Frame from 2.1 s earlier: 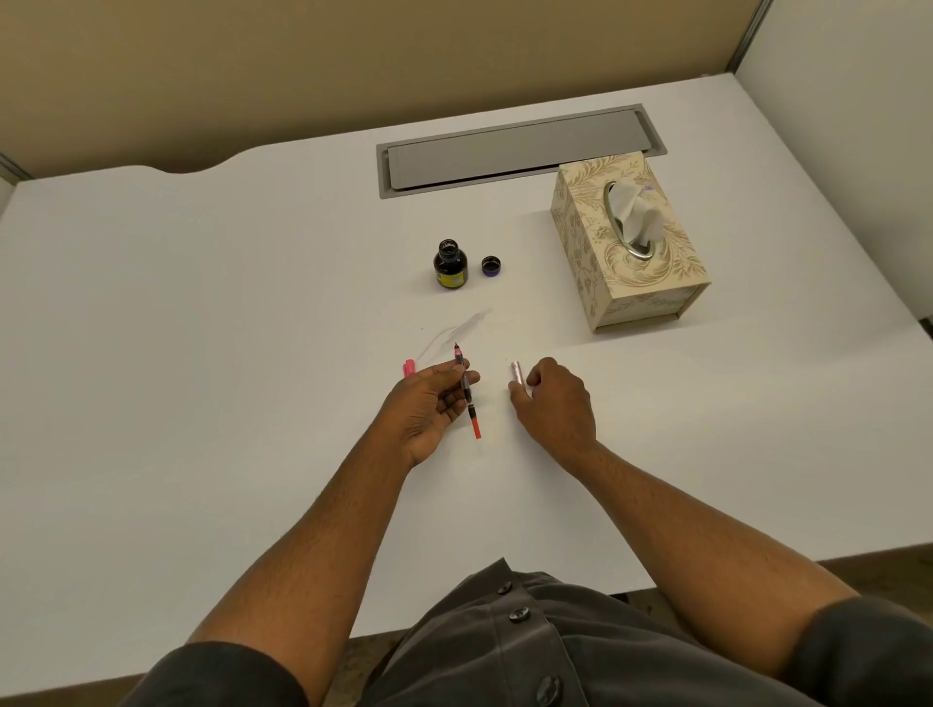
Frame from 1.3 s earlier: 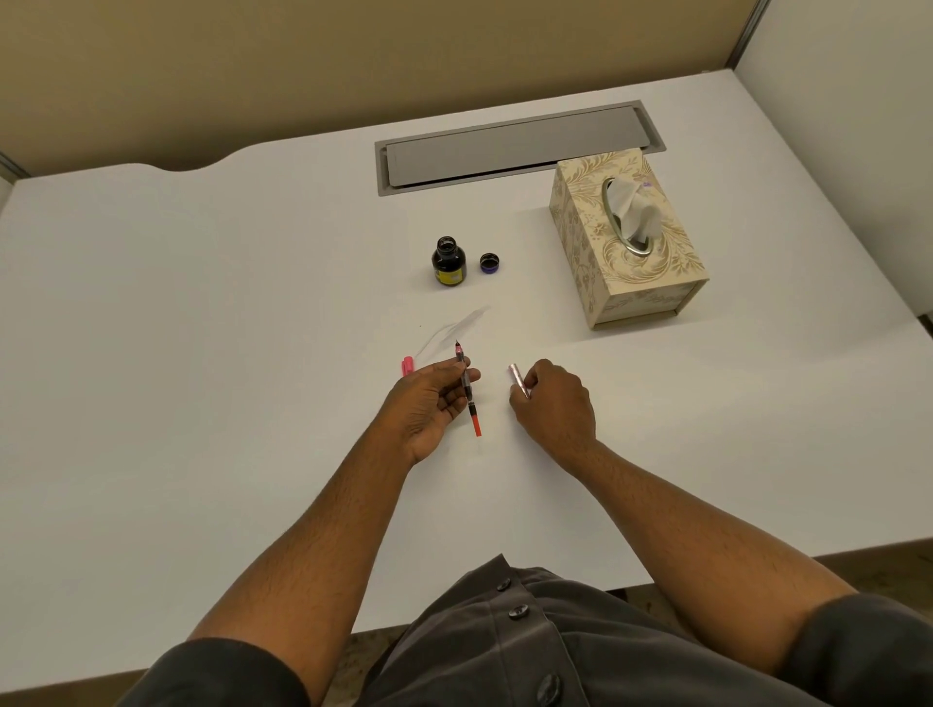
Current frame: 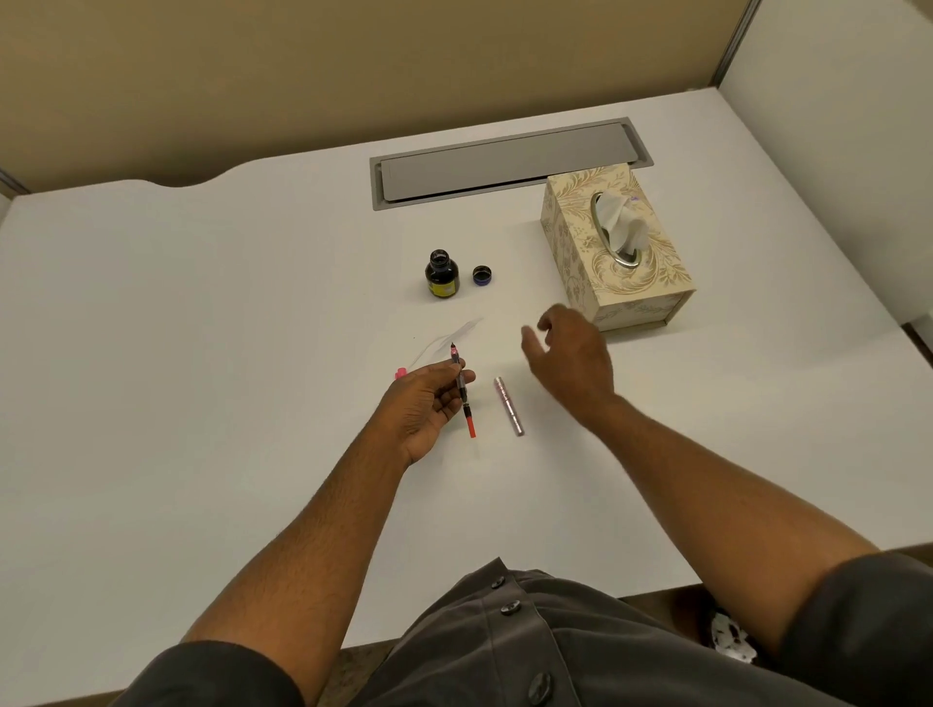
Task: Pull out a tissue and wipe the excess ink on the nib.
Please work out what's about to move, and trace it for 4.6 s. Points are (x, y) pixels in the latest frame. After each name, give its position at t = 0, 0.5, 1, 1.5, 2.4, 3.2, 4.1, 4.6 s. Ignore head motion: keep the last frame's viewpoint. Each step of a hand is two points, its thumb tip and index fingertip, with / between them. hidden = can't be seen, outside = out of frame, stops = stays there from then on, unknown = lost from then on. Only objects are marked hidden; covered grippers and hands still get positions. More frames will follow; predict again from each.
pink-tipped fountain pen with ink converter: (464, 391) (474, 370) (468, 372) (468, 368) (469, 366) (474, 377) (470, 365) (471, 366)
white tissue: (621, 224) (621, 219) (615, 219) (599, 221) (504, 328) (495, 341) (493, 355) (497, 359)
left hand: (459, 369)/(465, 364) (469, 348)/(475, 345) (462, 351)/(469, 346) (463, 345)/(469, 342) (467, 344)/(474, 335) (477, 354)/(482, 345) (480, 364)/(489, 350) (482, 368)/(491, 360)
right hand: (528, 329)/(543, 331) (644, 222)/(647, 203) (634, 224)/(642, 208) (608, 222)/(607, 192) (511, 322)/(518, 313) (507, 336)/(499, 319) (484, 345)/(484, 342) (494, 351)/(487, 349)

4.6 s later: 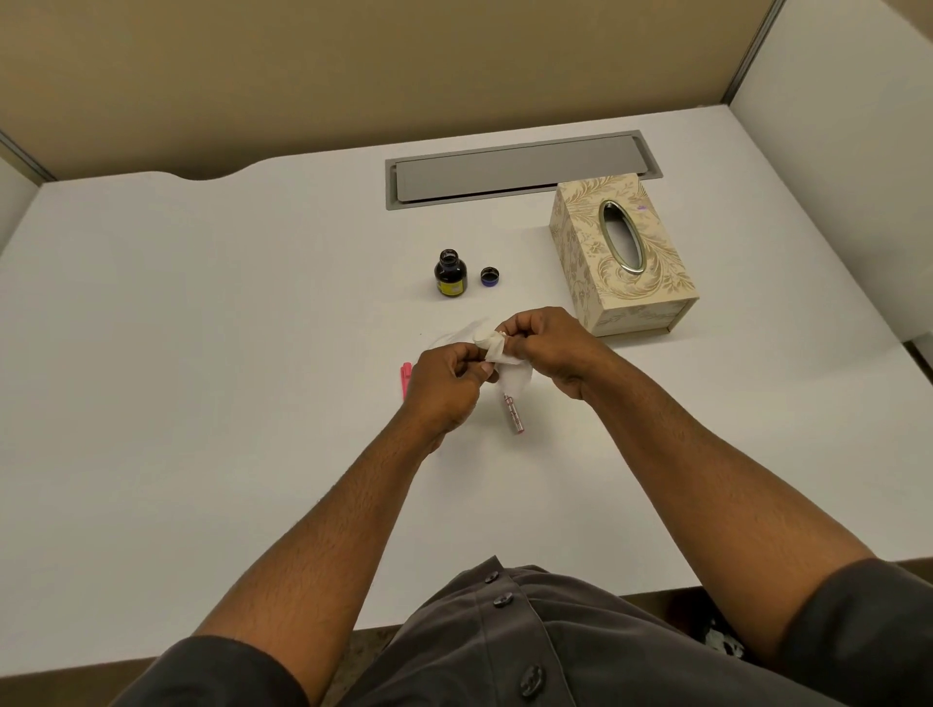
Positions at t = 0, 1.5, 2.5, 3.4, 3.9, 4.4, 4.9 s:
pink-tipped fountain pen with ink converter: (475, 361) (470, 369) (474, 363) (474, 354) (451, 377) (465, 375) (455, 366)
white tissue: (501, 356) (499, 334) (503, 366) (503, 366) (527, 329) (476, 335) (504, 336)
left hand: (487, 363)/(495, 356) (469, 351)/(482, 341) (475, 361)/(489, 355) (471, 352)/(479, 347) (455, 357)/(461, 348) (464, 348)/(472, 341) (454, 344)/(461, 335)
right hand: (498, 348)/(492, 346) (504, 316)/(494, 317) (495, 336)/(491, 340) (495, 332)/(506, 351) (525, 302)/(524, 305) (492, 333)/(475, 324) (511, 331)/(509, 307)

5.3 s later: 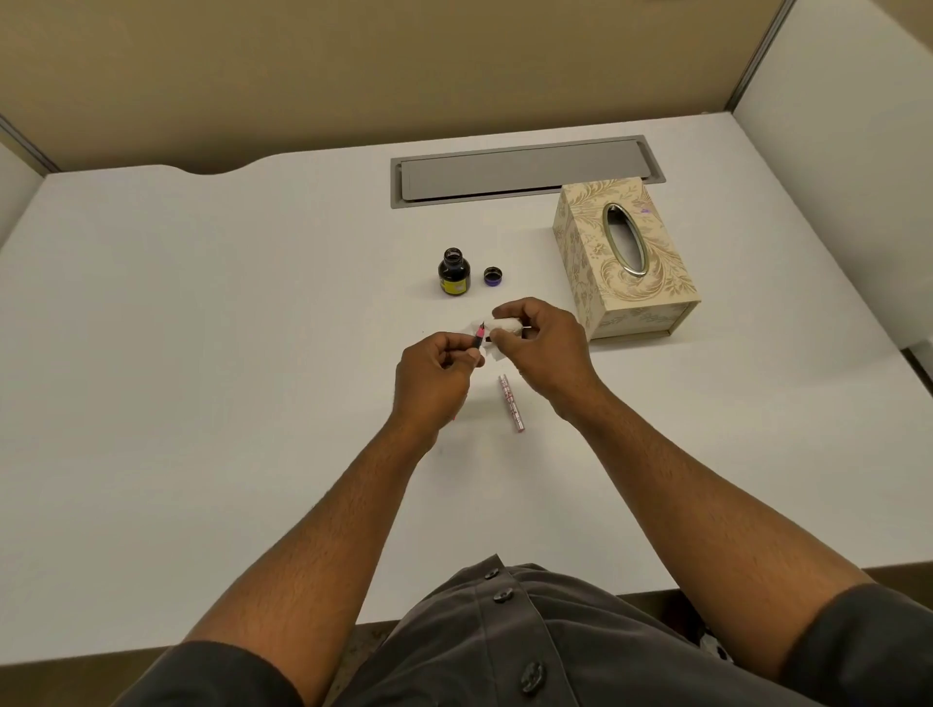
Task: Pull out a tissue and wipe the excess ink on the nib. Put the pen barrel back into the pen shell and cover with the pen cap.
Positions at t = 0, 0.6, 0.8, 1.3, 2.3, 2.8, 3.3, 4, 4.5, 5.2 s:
pink-tipped fountain pen with ink converter: (474, 348) (472, 353) (471, 352) (465, 378) (477, 350) (480, 358) (487, 366) (445, 341) (434, 352) (432, 363)
white tissue: (501, 334) (494, 340) (492, 340) (514, 328) (485, 333) (486, 341) (503, 352) (457, 376) (450, 389) (428, 407)
left hand: (471, 350)/(479, 341) (465, 362)/(466, 361) (458, 367)/(461, 364) (467, 356)/(476, 350) (479, 353)/(478, 345) (480, 360)/(484, 353) (492, 370)/(496, 362) (438, 320)/(445, 312) (430, 330)/(432, 320) (432, 334)/(439, 334)
right hand: (495, 330)/(496, 311) (481, 335)/(496, 316) (480, 334)/(496, 317) (515, 321)/(528, 304) (499, 330)/(502, 323) (492, 347)/(488, 334) (494, 343)/(494, 350) (462, 364)/(481, 360) (456, 391)/(459, 393) (502, 392)/(527, 412)

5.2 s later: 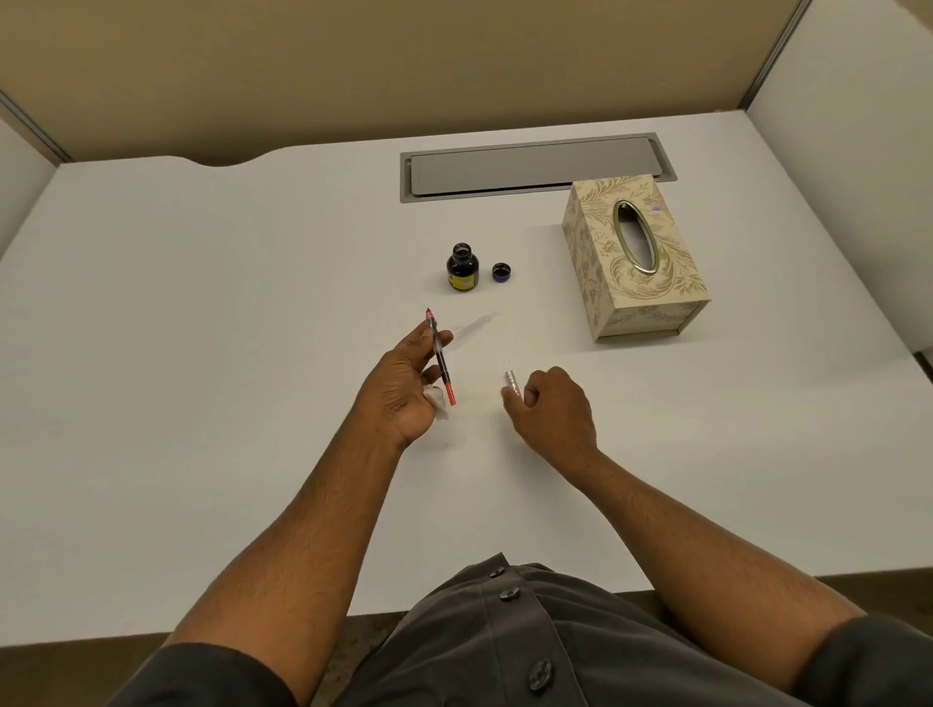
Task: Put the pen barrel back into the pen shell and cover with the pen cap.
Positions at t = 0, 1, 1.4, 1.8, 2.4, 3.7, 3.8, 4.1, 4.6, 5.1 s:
pink-tipped fountain pen with ink converter: (440, 357) (461, 358) (461, 356) (477, 377) (479, 380) (481, 387) stops
translucent pink pen shell: (516, 389) (493, 428) (490, 430) (488, 412) (490, 412) (494, 428) (494, 428) (493, 429) (493, 433) (489, 427)
white tissue: (436, 401) (442, 401) (443, 402) (452, 416) (454, 420) (453, 430) stops
left hand: (441, 328)/(448, 328) (457, 332)/(467, 336) (456, 334)/(464, 333) (470, 358)/(479, 354) (475, 363)/(478, 362) (478, 373)/(485, 373) stops
right hand: (509, 387)/(533, 409) (490, 428)/(488, 432) (489, 432)/(486, 435) (489, 411)/(484, 416) (478, 412)/(482, 414) (480, 396)/(472, 416) (477, 406)/(474, 419) (477, 403)/(474, 415) (481, 408)/(469, 417) (489, 402)/(463, 416)

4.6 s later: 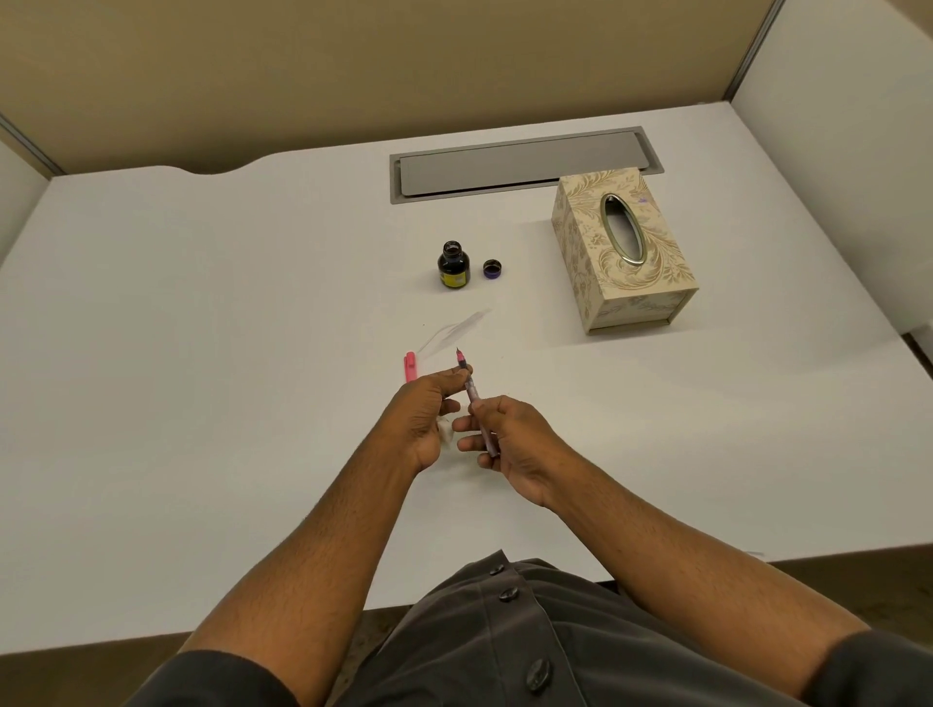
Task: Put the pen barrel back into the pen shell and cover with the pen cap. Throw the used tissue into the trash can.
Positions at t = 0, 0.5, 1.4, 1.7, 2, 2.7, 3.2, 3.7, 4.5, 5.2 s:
pink-tipped fountain pen with ink converter: (471, 388) (470, 384) (472, 380) (473, 377) (466, 376) (479, 355) (473, 355) (476, 361) (487, 367) (487, 367)
translucent pink pen shell: (484, 424) (481, 418) (481, 413) (481, 411) (471, 409) (482, 372) (477, 366) (477, 371) (490, 382) (490, 382)
white tissue: (445, 431) (443, 427) (445, 419) (452, 415) (440, 412) hidden hidden hidden (448, 411) (540, 435)
left hand: (468, 375)/(474, 374) (469, 371)/(474, 369) (469, 363)/(475, 363) (470, 364)/(480, 365) (463, 360)/(472, 360) (441, 409)/(379, 372) (438, 412)/(380, 373) (439, 409)/(380, 371) (448, 367)/(454, 358) (542, 404)/(557, 400)
right hand: (474, 402)/(463, 411) (481, 396)/(457, 411) (477, 389)/(459, 406) (480, 387)/(460, 406) (470, 392)/(458, 393) (476, 365)/(483, 369) (473, 360)/(486, 361) (469, 366)/(489, 363) (460, 406)/(464, 396) (536, 435)/(545, 434)

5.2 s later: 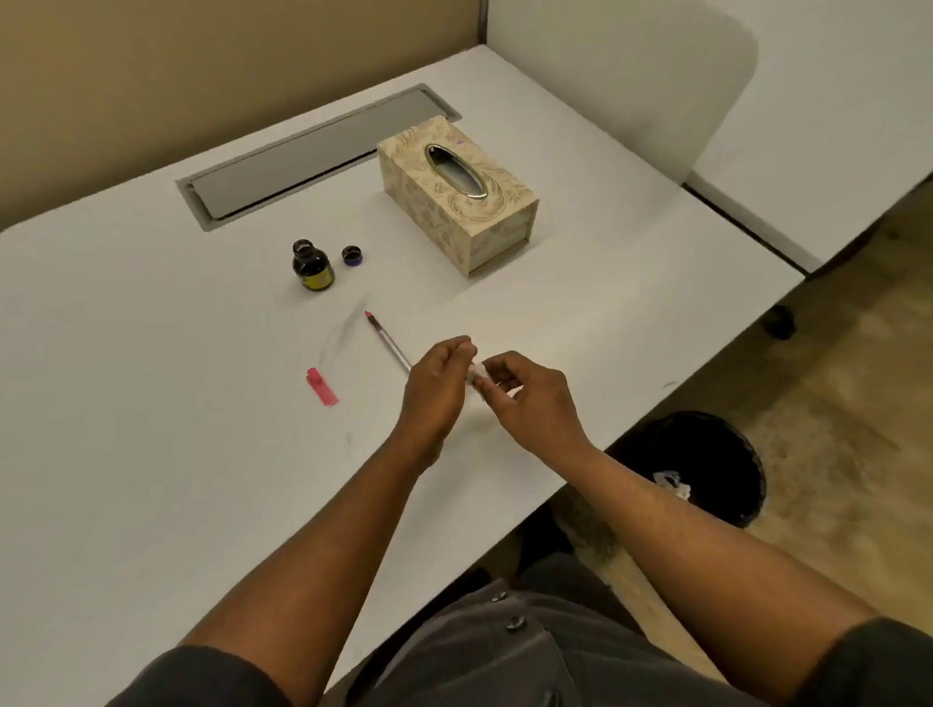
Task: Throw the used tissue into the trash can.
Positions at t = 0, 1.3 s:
white tissue: (477, 375) (789, 434)
left hand: (466, 346)/(476, 338) (791, 341)/(777, 295)
right hand: (475, 376)/(480, 372) (791, 439)/(796, 435)

